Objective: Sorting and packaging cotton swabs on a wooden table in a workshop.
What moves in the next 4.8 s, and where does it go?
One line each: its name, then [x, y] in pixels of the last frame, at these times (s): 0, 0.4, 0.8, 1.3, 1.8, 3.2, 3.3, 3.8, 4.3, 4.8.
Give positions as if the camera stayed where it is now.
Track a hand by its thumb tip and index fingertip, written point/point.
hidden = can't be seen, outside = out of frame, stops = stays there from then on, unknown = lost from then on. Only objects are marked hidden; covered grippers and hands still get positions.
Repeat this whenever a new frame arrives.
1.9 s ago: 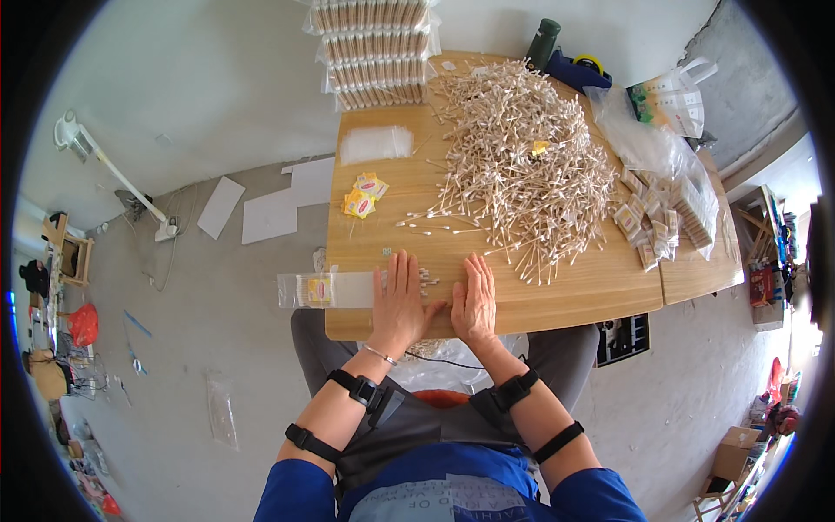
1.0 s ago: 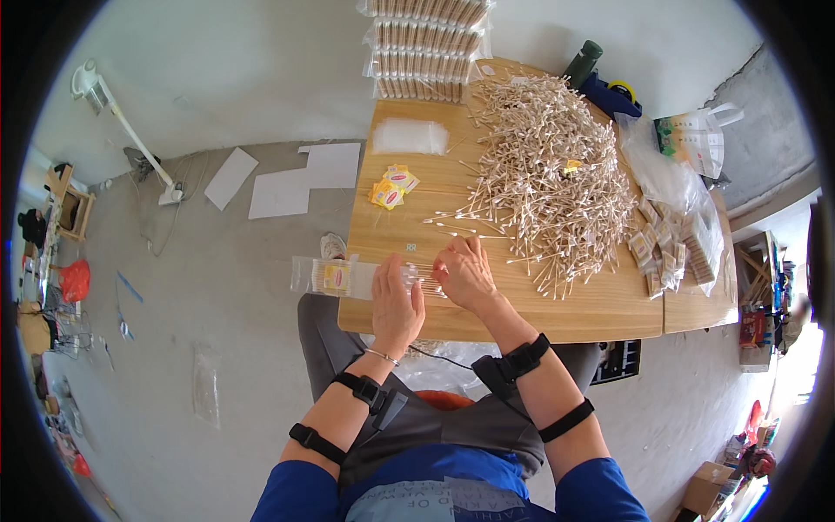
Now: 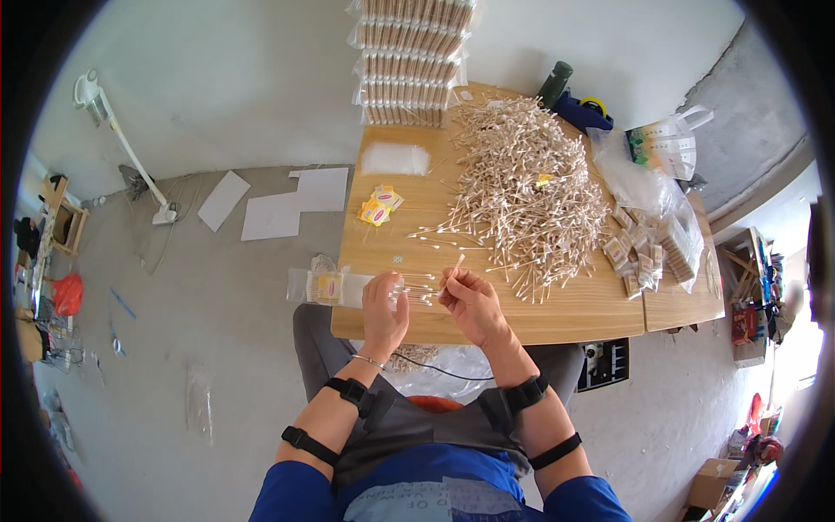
wooden cotton swab: [453, 274] [455, 295] [445, 306] [441, 313] [438, 317] [462, 311] [458, 311] [445, 323] [456, 317] [451, 324]
left hand: [403, 294]/[394, 273] [439, 307]/[432, 295] [434, 313]/[431, 304] [429, 303]/[432, 293] [425, 301]/[434, 294] [438, 341]/[434, 336] [436, 322]/[435, 313] [434, 305]/[444, 312] [442, 331]/[436, 337] [452, 318]/[454, 311]
right hand: [450, 279]/[446, 275] [456, 296]/[454, 296] [450, 313]/[455, 309] [441, 321]/[446, 318] [435, 324]/[436, 320] [460, 321]/[456, 317] [457, 324]/[455, 319] [443, 334]/[441, 326] [456, 329]/[449, 324] [450, 333]/[445, 328]

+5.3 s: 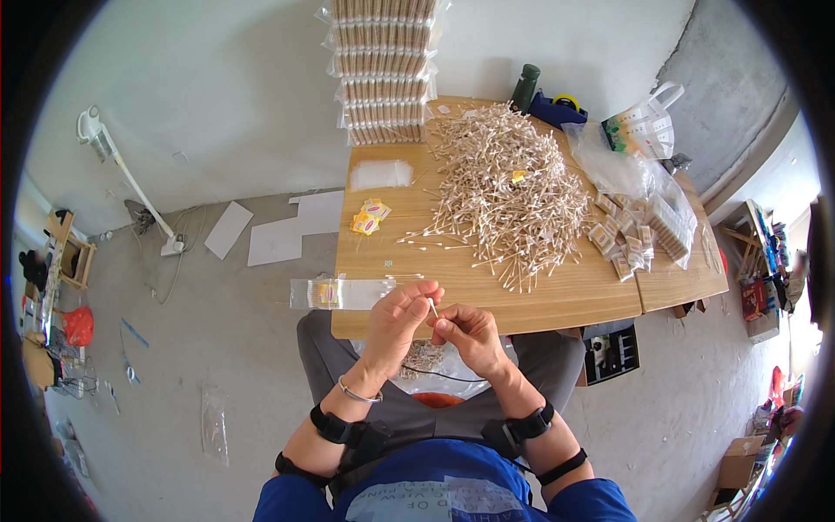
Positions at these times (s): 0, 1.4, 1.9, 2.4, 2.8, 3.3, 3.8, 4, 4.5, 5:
left hand: [425, 298]/[435, 294] [429, 304]/[438, 300] [416, 295]/[430, 296] [415, 296]/[435, 302] [414, 297]/[430, 298] [424, 307]/[434, 302] [423, 303]/[430, 293] [421, 302]/[429, 296] [412, 295]/[430, 303] [406, 294]/[429, 296]

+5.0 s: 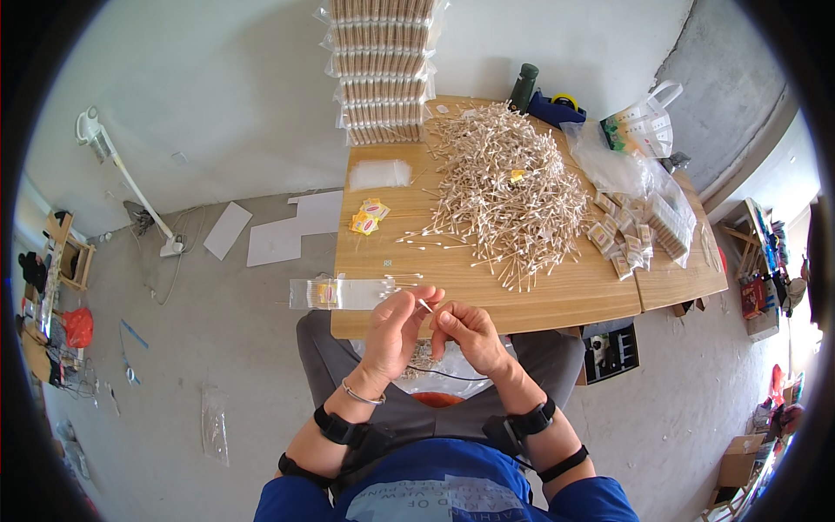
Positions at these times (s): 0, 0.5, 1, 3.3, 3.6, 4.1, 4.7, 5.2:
wooden cotton swab: [429, 309] [432, 310] [435, 309] [433, 319] [425, 336] hidden hidden hidden
left hand: [405, 293]/[429, 295] [417, 300]/[436, 297] [416, 293]/[436, 287] [434, 315]/[434, 309] [425, 332]/[427, 329] [404, 315]/[391, 295] [406, 311]/[397, 281] [427, 300]/[409, 263]
right hand: [441, 312]/[432, 329] [443, 309]/[430, 328] [443, 310]/[430, 322] [444, 317]/[435, 334] [432, 338]/[430, 352] [418, 309]/[421, 312] [413, 303]/[409, 282] [440, 268]/[439, 249]

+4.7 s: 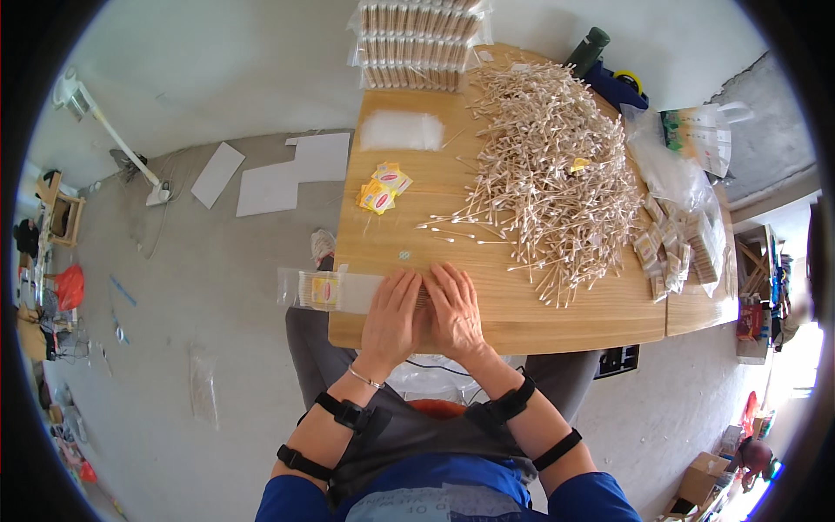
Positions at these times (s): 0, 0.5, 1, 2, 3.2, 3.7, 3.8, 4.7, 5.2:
small bunch of cotton swabs: [423, 292] [429, 277] [430, 298] [415, 295] [426, 291] [428, 288] [428, 286] [431, 292] [415, 295]
left hand: [420, 312]/[414, 276] [447, 301]/[430, 254] [446, 320]/[425, 274] [382, 290]/[378, 265] [453, 317]/[426, 270] [441, 306]/[420, 261] [445, 300]/[423, 256] [447, 313]/[425, 269] [387, 294]/[369, 265]
right hand: [430, 304]/[428, 277] [467, 263]/[469, 239] [472, 237]/[475, 232] [398, 310]/[422, 265] [448, 249]/[450, 234] [463, 341]/[467, 337] [454, 362]/[458, 357] [465, 246]/[469, 242] [419, 308]/[429, 274]

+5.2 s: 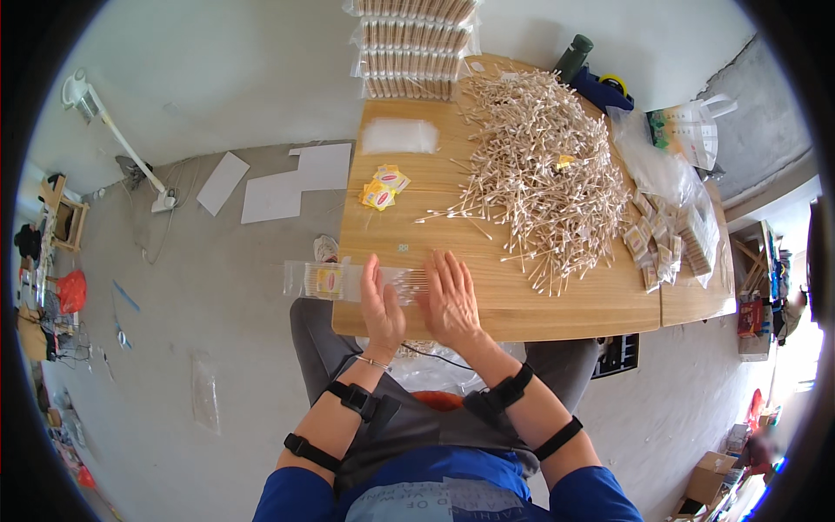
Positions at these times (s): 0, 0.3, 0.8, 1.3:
wooden cotton swab: hidden [440, 248] [440, 258] [465, 244]
right hand: [419, 299]/[428, 266] [402, 306]/[423, 259] [442, 277]/[450, 272] [472, 259]/[477, 253]

